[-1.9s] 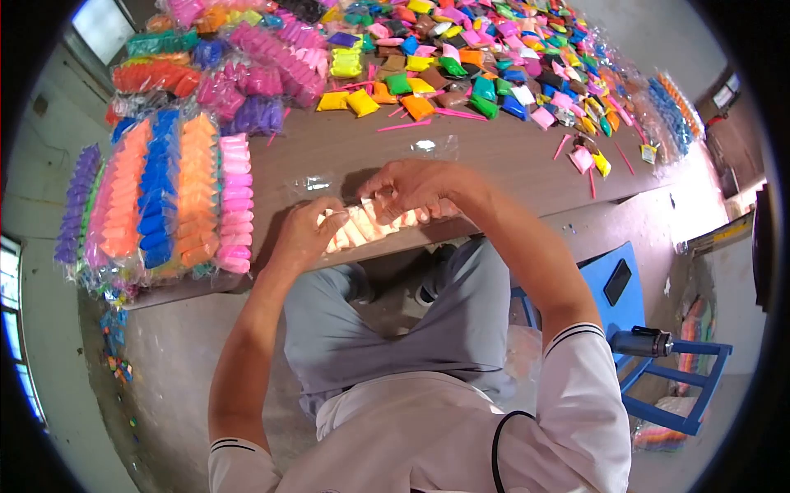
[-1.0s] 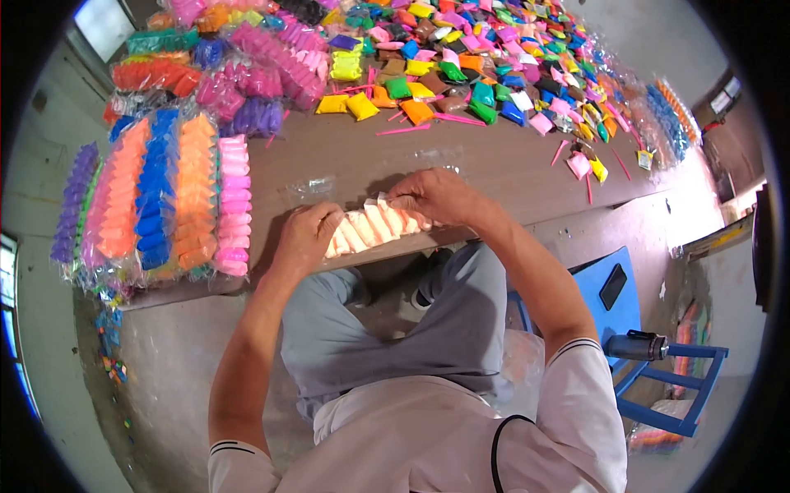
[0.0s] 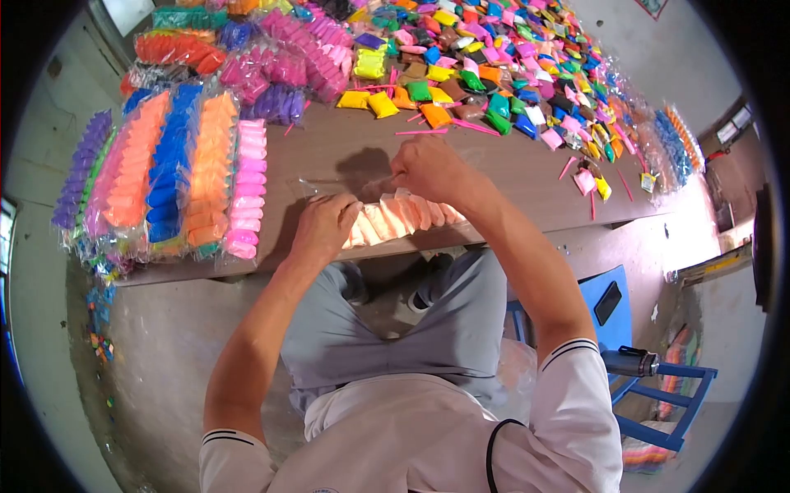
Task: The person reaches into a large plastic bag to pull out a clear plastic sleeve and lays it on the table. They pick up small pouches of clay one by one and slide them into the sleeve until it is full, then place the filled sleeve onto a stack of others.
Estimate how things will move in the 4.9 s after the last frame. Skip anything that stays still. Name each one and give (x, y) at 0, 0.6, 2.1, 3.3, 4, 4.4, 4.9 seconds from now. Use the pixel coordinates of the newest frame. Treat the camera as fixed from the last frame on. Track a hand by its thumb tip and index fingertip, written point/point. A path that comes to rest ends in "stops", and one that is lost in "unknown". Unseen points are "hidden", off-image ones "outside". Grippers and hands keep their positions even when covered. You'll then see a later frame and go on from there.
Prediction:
clear sleeve of peach clay pouches: (391, 217) (390, 218) (411, 217) (417, 215) stops
left hand: (358, 206)/(353, 205) (359, 208)/(353, 205) (383, 221)/(380, 210) (384, 220)/(381, 213) (385, 222)/(382, 214) stops
right hand: (399, 182)/(401, 173) (403, 191)/(407, 190) (409, 221)/(409, 211) (477, 150)/(479, 183) (489, 192)/(490, 200) (482, 202)/(484, 213) (486, 204)/(485, 201)

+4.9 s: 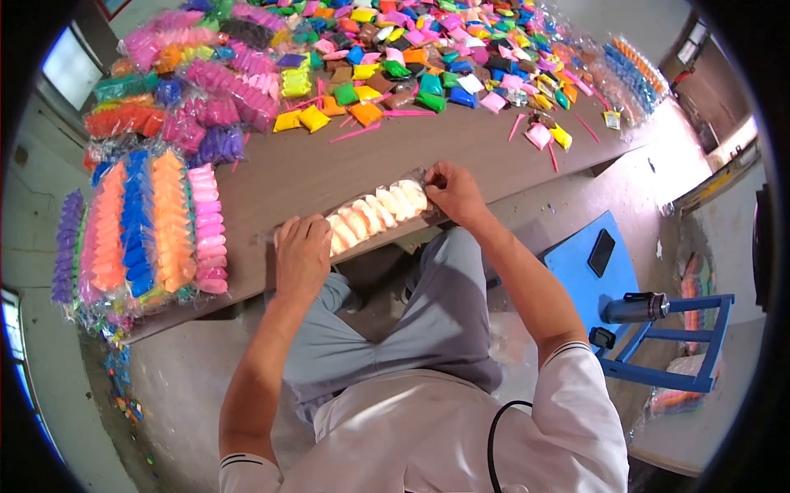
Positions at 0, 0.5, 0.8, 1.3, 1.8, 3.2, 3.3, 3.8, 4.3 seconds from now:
clear sleeve of peach clay pouches: (365, 216) (356, 220) (342, 228) (332, 235) (331, 233) (347, 227) (348, 227) (352, 228) (343, 230)
left hand: (328, 235)/(325, 227) (327, 234)/(324, 228) (315, 240)/(311, 232) (274, 248)/(264, 243) (261, 240)/(271, 253) (274, 251)/(277, 260) (275, 252)/(277, 261) (284, 259)/(279, 270) (275, 258)/(275, 264)
right hand: (431, 186)/(429, 184) (388, 214)/(388, 194) (381, 230)/(383, 206) (381, 229)/(382, 204) (382, 230)/(383, 204) (411, 200)/(418, 183) (413, 200)/(421, 184) (414, 216)/(418, 187) (416, 219)/(421, 189)

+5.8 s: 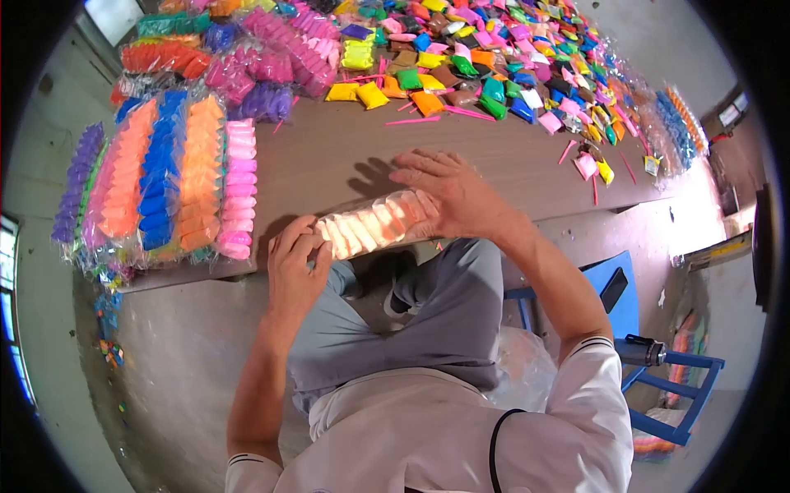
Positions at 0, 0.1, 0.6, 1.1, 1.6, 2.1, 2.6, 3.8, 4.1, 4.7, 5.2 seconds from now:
clear sleeve of peach clay pouches: (389, 223) (388, 223) (390, 205) (383, 174) (351, 164) (356, 163) (384, 163) (381, 164) (375, 166) (339, 220) (339, 216)
left hand: (326, 247)/(319, 243) (323, 250)/(316, 247) (324, 286)/(321, 287) (346, 299)/(344, 303) (343, 298)/(340, 300) (327, 292)/(323, 296) (350, 288)/(343, 294) (347, 308)/(341, 315) (348, 320)/(345, 326) (309, 273)/(340, 282) (326, 287)/(359, 287)
right hand: (408, 233)/(402, 176) (407, 240)/(398, 188) (400, 214)/(393, 190) (375, 160)/(381, 159) (339, 188)/(332, 139) (330, 195)/(321, 144) (315, 183)/(312, 135) (385, 177)/(383, 110) (350, 195)/(328, 147) (302, 163)/(321, 119) (286, 183)/(277, 164)

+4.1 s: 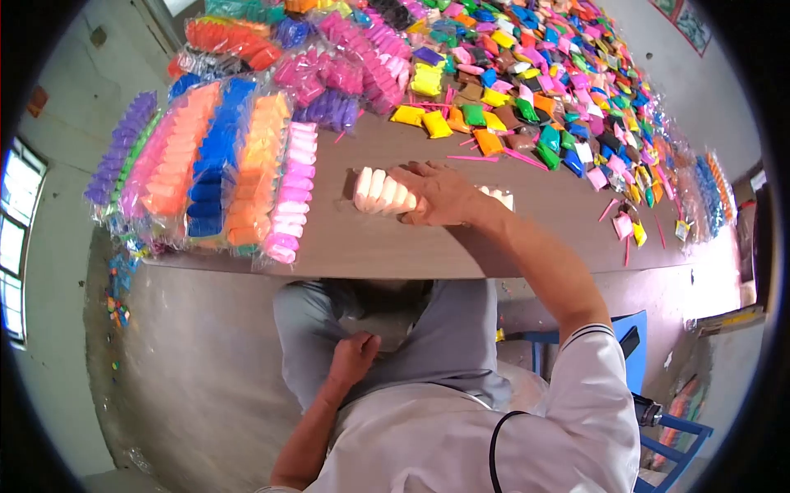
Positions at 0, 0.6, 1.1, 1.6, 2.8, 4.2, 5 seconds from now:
clear sleeve of peach clay pouches: (434, 198) (388, 244) (388, 240) (388, 236) (373, 244) (118, 157) (130, 150)
left hand: (378, 339)/(372, 344) (350, 288)/(376, 301) (366, 306)/(397, 311) (352, 297)/(376, 297) (335, 300)/(359, 306) (92, 203)/(111, 226) (98, 193)/(115, 222)
right hand: (406, 222)/(392, 170) (365, 182)/(389, 141) (345, 197)/(336, 175) (383, 172)/(400, 157) (401, 177)/(400, 168) (136, 86)/(144, 86) (154, 85)/(164, 94)

